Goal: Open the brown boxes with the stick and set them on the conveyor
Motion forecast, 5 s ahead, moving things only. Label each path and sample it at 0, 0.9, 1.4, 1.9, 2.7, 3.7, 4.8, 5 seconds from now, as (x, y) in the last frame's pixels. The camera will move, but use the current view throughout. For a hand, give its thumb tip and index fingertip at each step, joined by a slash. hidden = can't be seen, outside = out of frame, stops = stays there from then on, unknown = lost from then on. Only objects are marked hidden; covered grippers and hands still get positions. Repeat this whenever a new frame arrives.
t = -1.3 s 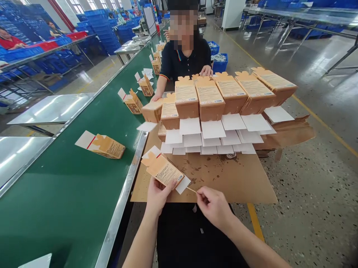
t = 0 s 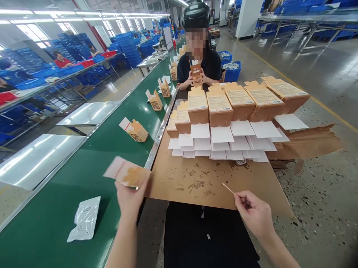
thin wooden stick: (229, 189) (243, 186) (246, 164) (239, 173) (207, 189) (225, 186) (248, 168) (245, 164)
brown carton with white flaps: (130, 175) (157, 109) stops
brown carton with white flaps: (172, 127) (174, 122) (160, 142) (160, 177) (176, 181) hidden (139, 143) (139, 143)
brown carton with white flaps: hidden hidden hidden hidden hidden hidden (150, 143) (168, 173)
left hand: (148, 176)/(130, 178) (170, 123)/(169, 130) (156, 150)/(159, 148) (171, 185)/(164, 177) (184, 189)/(168, 183) unknown
right hand: (231, 194)/(234, 202) (249, 191)/(247, 199) (250, 168)/(254, 173) (241, 178)/(242, 185) (213, 194)/(214, 203) (230, 192)/(230, 199) (255, 172)/(255, 180) (247, 168)/(250, 173)

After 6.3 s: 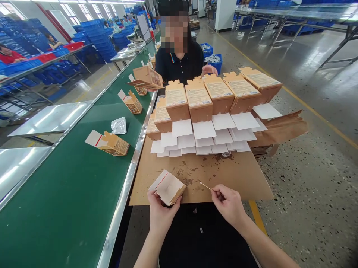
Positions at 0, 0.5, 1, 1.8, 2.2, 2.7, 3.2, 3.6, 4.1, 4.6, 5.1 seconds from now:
thin wooden stick: (206, 186) (211, 184) (218, 180) (235, 157) (229, 154) (192, 191) (197, 186) (204, 186) (211, 182) (226, 178) (232, 172)
brown carton with white flaps: (169, 188) (127, 181) (127, 105) stops
brown carton with white flaps: hidden hidden hidden (137, 135) (152, 177) (156, 177) (166, 184) (171, 187) (93, 186) (113, 135) (113, 135)
left hand: (178, 194)/(160, 190) (142, 186)/(118, 187) (105, 194)/(69, 209) (136, 141)/(141, 141) (159, 184)/(158, 177) (170, 185)/(161, 179) (178, 190)/(164, 183) (181, 192)/(166, 188) (123, 181)/(96, 188) (123, 172)/(101, 167) (157, 128)/(156, 131)
right hand: (210, 189)/(214, 200) (216, 187)/(218, 197) (222, 184)/(222, 191) (241, 160)/(242, 167) (233, 155)/(232, 161) (202, 193)/(200, 202) (203, 189)/(203, 199) (208, 188)/(210, 199) (215, 186)/(217, 193) (231, 183)/(232, 189) (238, 177)/(238, 183)

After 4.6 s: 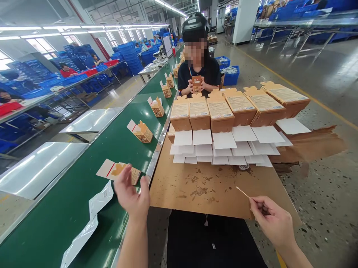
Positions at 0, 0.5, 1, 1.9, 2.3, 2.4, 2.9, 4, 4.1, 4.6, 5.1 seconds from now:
thin wooden stick: (243, 193) (250, 187) (249, 166) (199, 198) (217, 199) (219, 200) (223, 200) (244, 196) (244, 194) (251, 181) (253, 170)
brown carton with white flaps: (171, 132) (170, 133) (161, 185) (171, 184) (178, 190) (181, 192) (123, 190) (126, 166) stops
brown carton with white flaps: hidden hidden hidden (171, 132) (171, 132) (171, 132) (171, 132) (168, 118) (164, 122) (172, 186) (177, 190)
left hand: (144, 173)/(127, 165) (175, 135)/(174, 137) (169, 196)/(164, 182) (186, 193)/(170, 182) unknown
right hand: (248, 199)/(249, 206) (258, 194)/(257, 200) (253, 171)/(256, 177) (205, 202)/(207, 213) (223, 203)/(225, 215) (226, 205)/(227, 217) (229, 204)/(230, 215) (252, 203)/(251, 210) (251, 201)/(251, 208) (258, 188)/(258, 193) (255, 174)/(260, 180)

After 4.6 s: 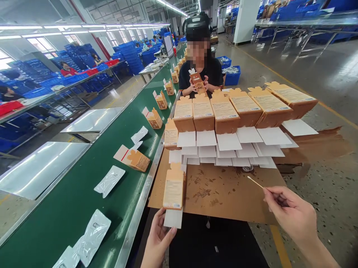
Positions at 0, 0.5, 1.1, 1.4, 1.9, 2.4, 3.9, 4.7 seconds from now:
thin wooden stick: (255, 182) (256, 171) (252, 177) (208, 208) (224, 200) (231, 199) (258, 182) (239, 188)
brown carton with white flaps: (174, 188) (180, 191) (181, 193) (183, 191) (191, 191) (191, 192) (149, 140) (149, 140)
brown carton with white flaps: hidden hidden hidden hidden (166, 129) (166, 129) (144, 129) (178, 186)
left hand: (172, 221)/(165, 207) (178, 193)/(178, 192) (187, 197)/(177, 187) (189, 193)/(174, 185) (202, 197)/(182, 187) (199, 197)/(182, 187) (146, 137)/(145, 131) (183, 195)/(173, 185)
right hand: (263, 190)/(262, 195) (259, 176)/(264, 182) (255, 183)/(256, 191) (214, 212)/(215, 223) (230, 205)/(231, 215) (236, 203)/(238, 215) (265, 189)/(265, 196) (244, 195)/(244, 202)

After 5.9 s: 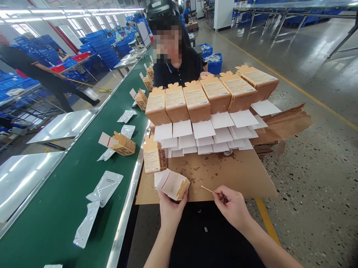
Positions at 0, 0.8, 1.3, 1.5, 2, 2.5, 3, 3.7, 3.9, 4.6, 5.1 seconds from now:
thin wooden stick: (208, 190) (220, 179) (229, 178) (225, 177) (229, 175) (236, 156) (235, 153) (195, 181) (206, 182) (223, 179) (231, 171)
brown carton with white flaps: (174, 185) (86, 209) (135, 109) stops
brown carton with white flaps: (153, 156) (153, 156) (153, 156) (153, 156) (153, 186) (155, 194) (157, 173) (166, 178) (170, 180) (97, 192) (117, 149)
left hand: (185, 190)/(167, 182) (122, 200)/(102, 202) (111, 217)/(84, 224) (126, 183)/(126, 181) (167, 194)/(156, 186) (153, 207)/(158, 193) (173, 180)/(161, 174) (179, 185)/(162, 177) (180, 186)/(165, 179) (126, 187)/(100, 192) (113, 153)/(111, 152)
right hand: (209, 191)/(216, 203) (224, 184)/(227, 188) (233, 183)/(235, 187) (229, 181)/(233, 186) (233, 181)/(235, 183) (241, 162)/(243, 165) (239, 158)/(240, 163) (201, 184)/(202, 192) (211, 185)/(215, 195) (228, 183)/(230, 190) (236, 178)/(237, 182)

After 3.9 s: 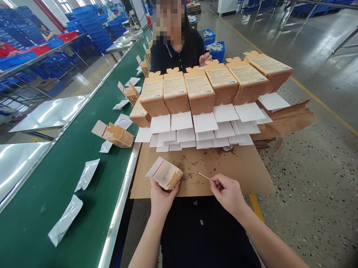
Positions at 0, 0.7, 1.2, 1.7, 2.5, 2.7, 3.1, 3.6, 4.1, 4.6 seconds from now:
thin wooden stick: (204, 176) (221, 174) (230, 167) (242, 159) (230, 149) (228, 146) (188, 183) (196, 176) (205, 180) (217, 175)
brown carton with white flaps: (167, 175) (89, 186) (114, 121) stops
brown carton with white flaps: (140, 114) (140, 114) (140, 114) (121, 103) (158, 172) (159, 172) (158, 169) (164, 174) (167, 175) (75, 198)
left hand: (178, 180)/(162, 172) (120, 180)/(93, 185) (104, 144)/(102, 144) (125, 106)/(127, 109) (166, 177)/(156, 171) (168, 178)/(157, 170) (168, 174)/(156, 168) (175, 179)/(157, 171) (178, 177)/(160, 172) (103, 186)/(75, 193)
right hand: (209, 180)/(212, 189) (227, 179)/(228, 185) (235, 174)/(235, 178) (247, 165)/(247, 169) (236, 152)/(237, 157) (234, 150)/(234, 154) (197, 186)/(197, 194) (201, 180)/(204, 187) (209, 183)/(213, 192) (222, 179)/(224, 185)

